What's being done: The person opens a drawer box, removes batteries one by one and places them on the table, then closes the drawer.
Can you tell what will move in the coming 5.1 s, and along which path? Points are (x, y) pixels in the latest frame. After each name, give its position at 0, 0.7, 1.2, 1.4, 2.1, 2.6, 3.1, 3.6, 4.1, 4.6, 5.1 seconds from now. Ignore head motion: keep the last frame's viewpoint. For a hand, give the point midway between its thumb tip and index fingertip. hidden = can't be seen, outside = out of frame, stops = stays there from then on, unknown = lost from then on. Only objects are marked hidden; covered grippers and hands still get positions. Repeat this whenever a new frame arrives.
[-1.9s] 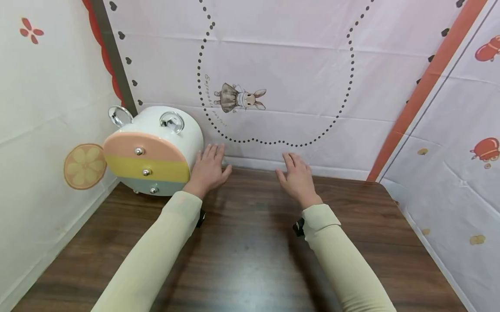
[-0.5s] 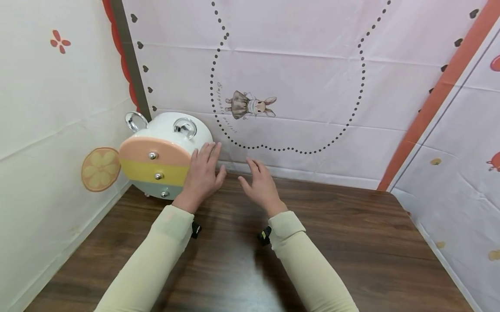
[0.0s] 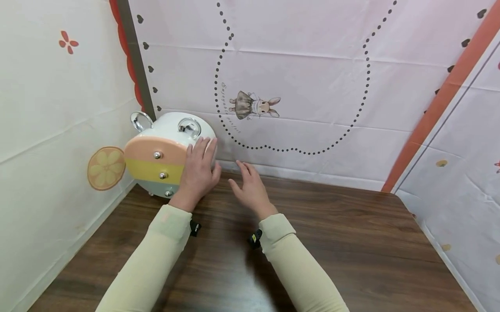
round white drawer box with pastel drawers and silver ears: (170, 156) (170, 156) (170, 156) (170, 156) (171, 156) (171, 156) (172, 155) (174, 155) (183, 156) (195, 158) (213, 159)
peach drawer with silver knob: (159, 153) (159, 153) (159, 153) (159, 153) (160, 152) (160, 152) (161, 152) (163, 153) (174, 154) (189, 155) (210, 156)
left hand: (212, 150) (192, 141) (164, 136) (155, 138) (138, 140) (127, 146) (126, 149) (128, 149) (139, 151) (155, 156) (177, 158)
right hand: (230, 170) (214, 169) (205, 168) (202, 170) (194, 168) (192, 165) (195, 164) (198, 164) (208, 164) (225, 167) (245, 169)

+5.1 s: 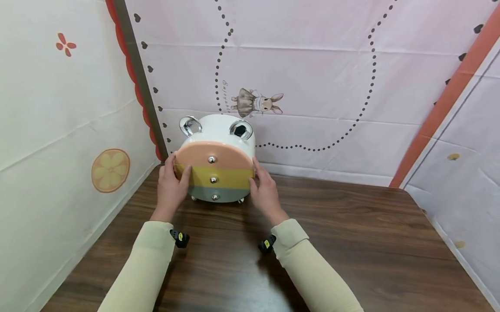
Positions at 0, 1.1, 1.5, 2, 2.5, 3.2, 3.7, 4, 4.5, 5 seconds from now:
round white drawer box with pastel drawers and silver ears: (216, 159) (255, 161) (271, 161) (280, 162) stops
peach drawer with silver knob: (212, 156) (256, 158) (272, 158) (282, 158) stops
left hand: (178, 159) (221, 165) (234, 166) (243, 166) (242, 166) (246, 157) (245, 152) (246, 150) stops
right hand: (248, 168) (290, 172) (305, 173) (314, 174) (315, 170) (314, 161) (310, 158) (301, 159) (280, 161) (275, 161)

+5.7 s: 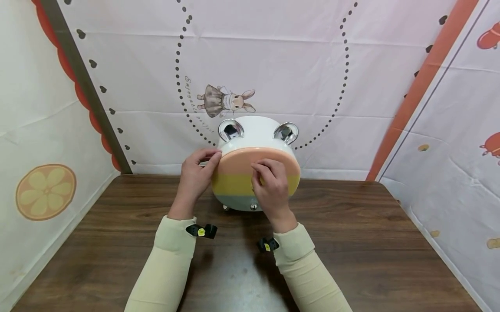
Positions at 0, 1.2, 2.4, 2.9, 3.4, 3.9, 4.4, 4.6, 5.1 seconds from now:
peach drawer with silver knob: (258, 162) (258, 176) (259, 190) (261, 192) stops
left hand: (217, 153) (217, 156) (217, 163) stops
right hand: (250, 167) (250, 185) (252, 207) (258, 213) (283, 179) (274, 168) (264, 170) (260, 172) (255, 183)

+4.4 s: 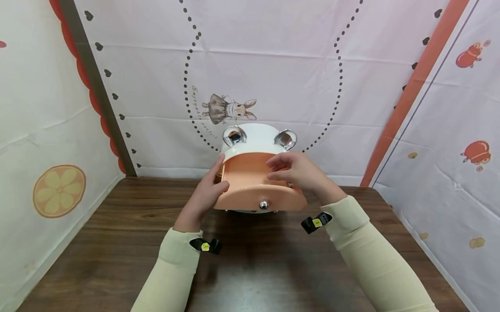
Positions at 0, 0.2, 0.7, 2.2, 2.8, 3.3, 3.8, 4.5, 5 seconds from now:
right hand: (264, 172) (261, 174) (256, 184) (256, 202) (237, 195) (231, 197) (231, 199) (235, 195) (253, 186)

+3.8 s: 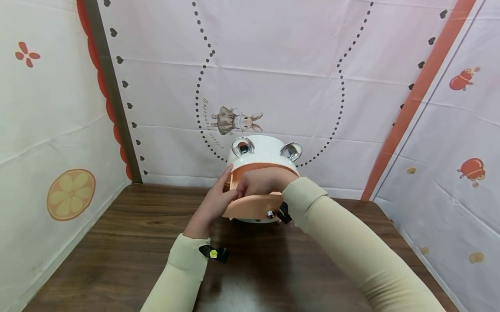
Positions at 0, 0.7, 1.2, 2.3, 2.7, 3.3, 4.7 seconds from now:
green and gold battery: hidden hidden (263, 192) (303, 184) (314, 185) (318, 190) (314, 216)
right hand: (239, 205) (243, 201) (261, 193) (296, 183) (307, 182) (312, 188) (307, 211)

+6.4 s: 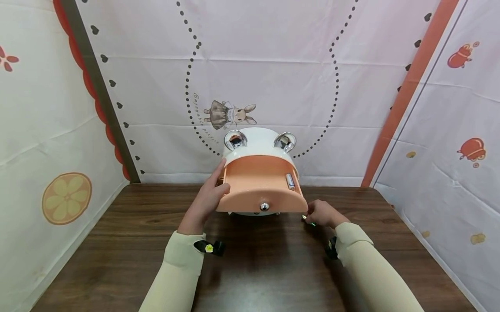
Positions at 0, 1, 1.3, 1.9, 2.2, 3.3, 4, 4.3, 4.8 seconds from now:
right hand: (304, 220) (304, 221) (304, 221) (308, 213) (308, 211) (302, 191) (301, 182) (298, 180) (288, 175)

